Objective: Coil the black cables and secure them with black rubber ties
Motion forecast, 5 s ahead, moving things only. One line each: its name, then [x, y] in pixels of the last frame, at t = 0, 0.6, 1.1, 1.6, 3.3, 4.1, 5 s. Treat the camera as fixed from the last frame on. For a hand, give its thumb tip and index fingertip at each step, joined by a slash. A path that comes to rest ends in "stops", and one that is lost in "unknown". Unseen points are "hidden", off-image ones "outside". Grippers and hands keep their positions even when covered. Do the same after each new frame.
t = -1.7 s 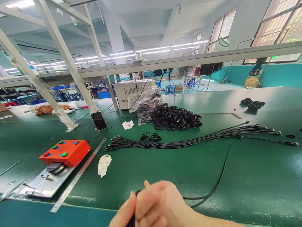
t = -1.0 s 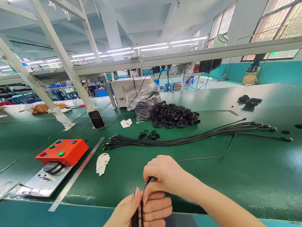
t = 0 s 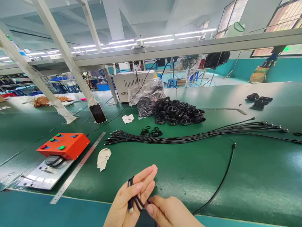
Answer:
black cable: [136, 199] [138, 204] [137, 202] [132, 195] [127, 201] [109, 182] [126, 190]
left hand: [141, 182]/[148, 167] [146, 185]/[154, 173] [144, 181]/[150, 165] [135, 175]/[144, 163] [128, 177]/[138, 167] [98, 167]/[108, 155] [132, 181]/[134, 161]
right hand: [148, 205]/[146, 212] [141, 203]/outside [143, 197]/[144, 226] [151, 224]/[151, 219] [145, 184]/[135, 183] [149, 173]/[146, 173] [168, 219]/[169, 222]

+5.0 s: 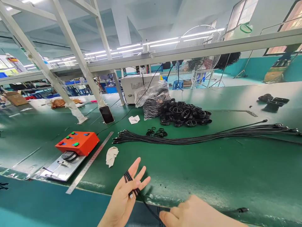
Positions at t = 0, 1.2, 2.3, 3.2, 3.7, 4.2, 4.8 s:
black cable: [133, 185] [125, 180] [128, 182] [141, 205] [157, 170] [166, 162] [167, 162]
left hand: [138, 177]/[140, 159] [134, 172]/[136, 161] [135, 173]/[136, 158] [150, 196]/[163, 194] [163, 171]/[169, 189] [175, 163]/[179, 174] [151, 139]/[166, 142]
right hand: [173, 216]/[173, 219] [165, 226]/[179, 226] [160, 216]/[168, 221] [147, 200]/[147, 217] [157, 174]/[158, 175] [164, 167]/[166, 166] [167, 152]/[166, 164]

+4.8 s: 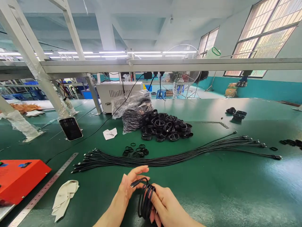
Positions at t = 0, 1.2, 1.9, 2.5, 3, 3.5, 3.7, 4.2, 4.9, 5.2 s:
black cable: [146, 200] [140, 190] [143, 195] [143, 192] [147, 198] [144, 192] [136, 182] [118, 167] [122, 169] [132, 178]
black rubber tie: hidden hidden hidden hidden hidden hidden hidden [138, 146] [134, 174] [129, 181]
left hand: [126, 168]/[146, 168] [141, 175]/[143, 177] [147, 183]/[149, 183] [148, 182]/[150, 181] [159, 202]/[141, 165] [149, 194]/[152, 195] [139, 181]/[141, 182] [129, 159]/[131, 163] [132, 164]/[133, 167] [137, 177]/[137, 180]
right hand: [147, 184]/[147, 200] [147, 190]/[146, 196] [146, 184]/[152, 210] [145, 191]/[146, 207] [147, 195]/[147, 185] [152, 186]/[146, 187] [145, 183]/[137, 175] [129, 147]/[132, 149] [135, 175]/[134, 176] [133, 188]/[131, 172]

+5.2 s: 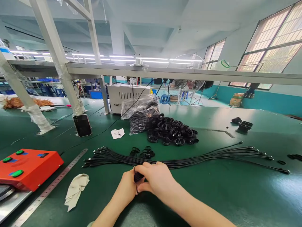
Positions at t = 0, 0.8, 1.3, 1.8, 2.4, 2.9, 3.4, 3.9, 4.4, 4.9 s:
black cable: [138, 177] [132, 169] [139, 170] [138, 172] [140, 174] [141, 178] [139, 168] [137, 169] [140, 172] [140, 172]
black rubber tie: [136, 180] [139, 166] [142, 169] [143, 170] [144, 171] [141, 176] hidden hidden hidden hidden
left hand: [144, 177]/[143, 179] [145, 169]/[138, 152] [149, 177]/[145, 158] [150, 178]/[144, 159] [146, 183]/[145, 163] [141, 183]/[145, 158] [147, 173]/[141, 154] [144, 174]/[141, 157] [147, 183]/[145, 161] [149, 179]/[145, 160]
right hand: [140, 186]/[138, 171] [145, 158]/[146, 157] [143, 172]/[142, 170] [141, 181]/[141, 182] [148, 167]/[149, 169] [148, 166]/[145, 169] [143, 162]/[143, 169] [144, 182]/[143, 178] [143, 189]/[147, 188] [148, 172]/[149, 177]

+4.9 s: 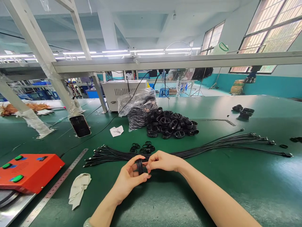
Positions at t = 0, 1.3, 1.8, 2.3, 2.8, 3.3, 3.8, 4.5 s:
black cable: [140, 167] [142, 167] [142, 169] [144, 170] [142, 167] [138, 165] [135, 163] [136, 166]
left hand: [149, 173]/[144, 156] [149, 176]/[146, 153] [149, 176]/[148, 157] [150, 179]/[150, 158] [149, 175]/[146, 154] [144, 170]/[145, 160] [137, 160]/[136, 147] [139, 164]/[138, 152]
right hand: [148, 167]/[149, 171] [142, 168]/[147, 167] [142, 168]/[149, 169] [144, 171]/[150, 170] [141, 164]/[148, 167] [136, 190]/[133, 153] [138, 169]/[140, 161] [139, 174]/[143, 173]

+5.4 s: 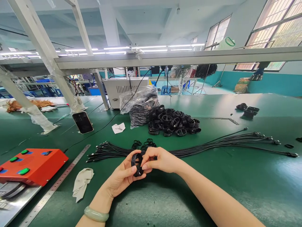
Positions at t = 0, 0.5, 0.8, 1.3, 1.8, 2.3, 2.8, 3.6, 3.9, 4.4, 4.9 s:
black cable: [137, 165] [137, 165] [137, 162] [141, 159] [141, 158] [137, 159] [143, 163] stops
left hand: [137, 167]/[139, 150] [138, 168]/[139, 150] [139, 163]/[140, 149] [141, 157]/[138, 145] [142, 160]/[140, 147] [141, 158]/[139, 146] [150, 171]/[150, 161] [149, 170]/[145, 152] stops
right hand: [142, 169]/[142, 165] [141, 171]/[142, 171] [143, 169]/[144, 172] [144, 161]/[144, 161] [145, 160]/[144, 161] [140, 168]/[140, 165] [145, 156]/[140, 152] [140, 157]/[146, 164] [140, 159]/[145, 163] [140, 163]/[147, 165] [141, 162]/[147, 165]

